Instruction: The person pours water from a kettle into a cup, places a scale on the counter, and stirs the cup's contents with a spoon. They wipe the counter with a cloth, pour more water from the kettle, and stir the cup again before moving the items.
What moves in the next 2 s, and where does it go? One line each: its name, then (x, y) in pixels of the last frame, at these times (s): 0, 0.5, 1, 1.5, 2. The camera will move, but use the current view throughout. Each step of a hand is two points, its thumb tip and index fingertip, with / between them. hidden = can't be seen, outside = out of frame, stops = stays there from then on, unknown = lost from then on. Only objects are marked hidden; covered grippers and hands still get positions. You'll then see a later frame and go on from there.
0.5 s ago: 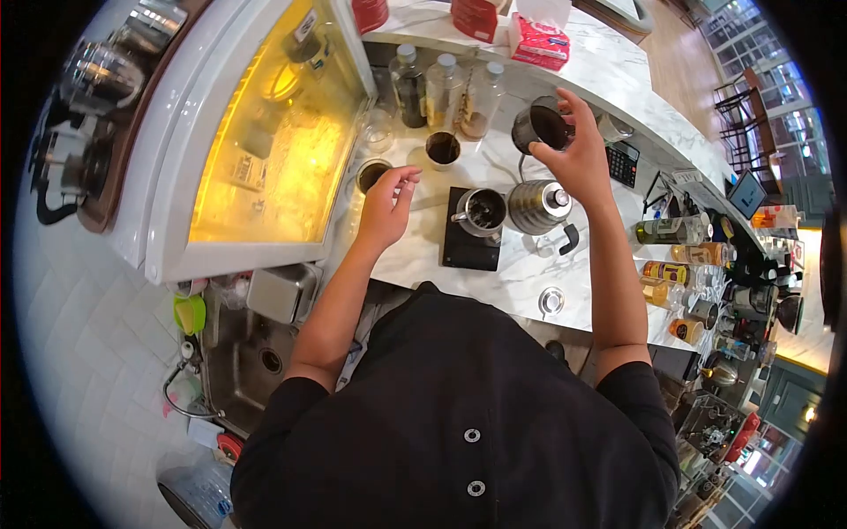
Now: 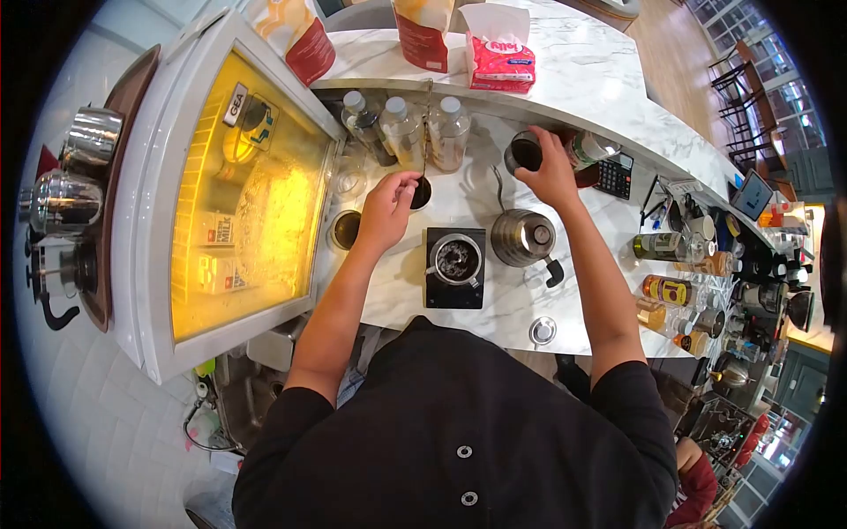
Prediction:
glass coffee server: (524, 153) (512, 158) (491, 170) stops
left hand: (412, 187)/(416, 175) (373, 233)/(373, 220) (328, 269)/(323, 255) (318, 285)/(314, 272) (322, 285)/(319, 272)
right hand: (521, 169)/(532, 127) (509, 175)/(518, 135) (470, 179)/(484, 141) (350, 255)/(333, 219) (363, 255)/(338, 220)

